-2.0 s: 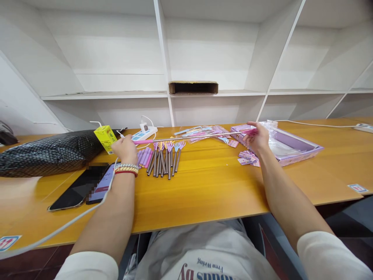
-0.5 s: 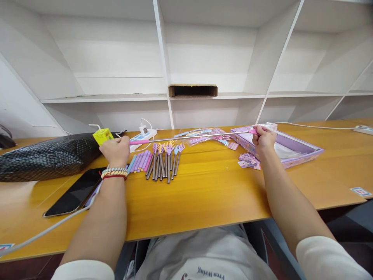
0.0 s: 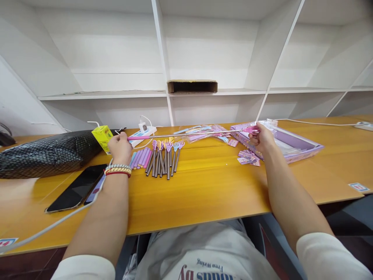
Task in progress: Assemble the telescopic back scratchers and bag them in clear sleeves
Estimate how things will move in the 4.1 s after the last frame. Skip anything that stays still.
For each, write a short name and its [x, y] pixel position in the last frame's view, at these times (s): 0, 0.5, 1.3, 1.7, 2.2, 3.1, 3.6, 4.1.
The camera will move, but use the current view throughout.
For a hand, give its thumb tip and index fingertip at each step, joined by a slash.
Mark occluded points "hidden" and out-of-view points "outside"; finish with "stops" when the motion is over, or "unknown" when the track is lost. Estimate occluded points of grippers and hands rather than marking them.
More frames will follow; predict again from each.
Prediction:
telescopic metal back scratcher with pink claw: [194, 135] [195, 136] [194, 137] [195, 139] [204, 150] [217, 145] [223, 139] [224, 134]
pink handle grip: hidden hidden hidden [154, 143] [193, 156] [201, 158] [202, 159] [204, 155]
right hand: [257, 120]/[254, 129] [259, 122]/[253, 127] [259, 126]/[259, 124] [237, 127]/[236, 129] [211, 139]/[213, 137] [225, 125]/[223, 143] [223, 126]/[224, 138] [208, 138]/[216, 145]

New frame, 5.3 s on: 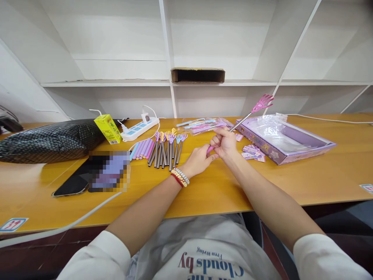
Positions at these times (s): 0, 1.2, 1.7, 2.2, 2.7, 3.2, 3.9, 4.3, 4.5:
right hand: [214, 130]/[227, 136] [220, 126]/[229, 134] [216, 131]/[222, 136] [212, 134]/[227, 138] [217, 131]/[231, 137] stops

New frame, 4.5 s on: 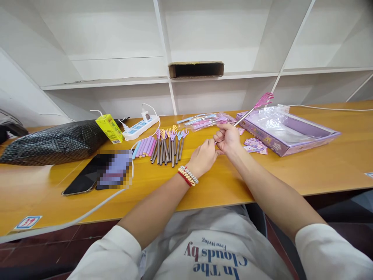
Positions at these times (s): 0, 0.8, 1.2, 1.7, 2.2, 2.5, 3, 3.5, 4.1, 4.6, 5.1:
telescopic metal back scratcher with pink claw: [240, 121] [240, 119] [242, 118] [245, 116] [243, 116] [252, 113] [264, 121] [231, 125] [224, 134] [213, 138] [217, 136]
left hand: [219, 151]/[214, 146] [224, 151]/[210, 153] [225, 151]/[216, 146] [230, 148]/[214, 149] [214, 129]/[219, 150] [223, 139]/[218, 151] [210, 143]/[199, 147] [212, 145]/[204, 155] [204, 146]/[191, 154] [210, 142]/[200, 154] [211, 144]/[209, 147]
right hand: [217, 127]/[228, 130] [218, 125]/[229, 129] [220, 124]/[231, 129] [224, 119]/[234, 125] [235, 111]/[241, 124] [244, 109]/[249, 123] [256, 112]/[260, 122] [257, 110]/[238, 118] [264, 111]/[255, 116] [229, 117]/[225, 126] [211, 126]/[212, 132]

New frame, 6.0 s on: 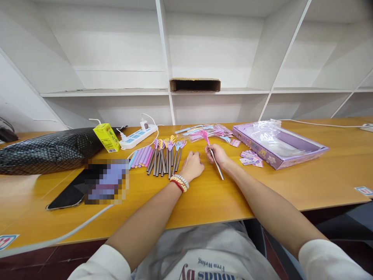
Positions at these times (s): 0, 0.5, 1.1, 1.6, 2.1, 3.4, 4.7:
telescopic metal back scratcher with pink claw: [213, 156] [208, 156] [191, 146] [167, 150] [167, 152] hidden [170, 155]
pink handle grip: [198, 167] [202, 169] [202, 169] [202, 170] [203, 171] [184, 142] hidden
left hand: [201, 163]/[201, 159] [207, 152]/[205, 151] [193, 147]/[191, 139] [170, 148]/[168, 147] [172, 151]/[167, 148] [186, 142]/[183, 140] [136, 149]/[129, 150]
right hand: [207, 145]/[206, 153] [205, 142]/[204, 150] [199, 151]/[202, 161] [197, 169]/[196, 166] [198, 170]/[196, 168] [196, 163]/[194, 149] [196, 167]/[193, 156]

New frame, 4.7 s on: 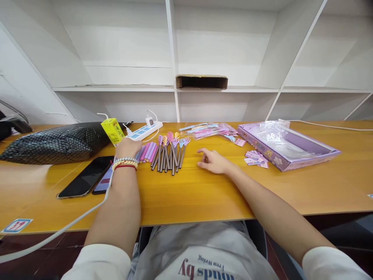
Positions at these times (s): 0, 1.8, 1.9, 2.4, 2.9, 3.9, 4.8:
right hand: [199, 164]/[197, 154] [199, 165]/[197, 156] [199, 165]/[197, 156] [200, 165]/[197, 158] [200, 164]/[202, 164] stops

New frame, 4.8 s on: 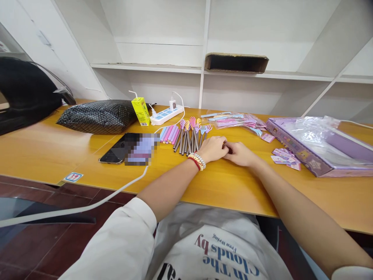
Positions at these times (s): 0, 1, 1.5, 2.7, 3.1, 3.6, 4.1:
purple back scratcher in clear sleeve: hidden hidden [237, 123] [230, 131] [228, 133] [245, 134] [251, 133]
left hand: [225, 148]/[225, 145] [223, 149]/[221, 149] [226, 154]/[225, 144] [233, 145]/[227, 145] [228, 145]/[226, 142] [234, 149]/[234, 143] [232, 156]/[227, 157]
right hand: [224, 154]/[224, 154] [224, 156]/[220, 152] [226, 134]/[230, 125] [235, 139]/[231, 132] [231, 143]/[233, 129] [237, 137]/[235, 143] [243, 131]/[244, 138]

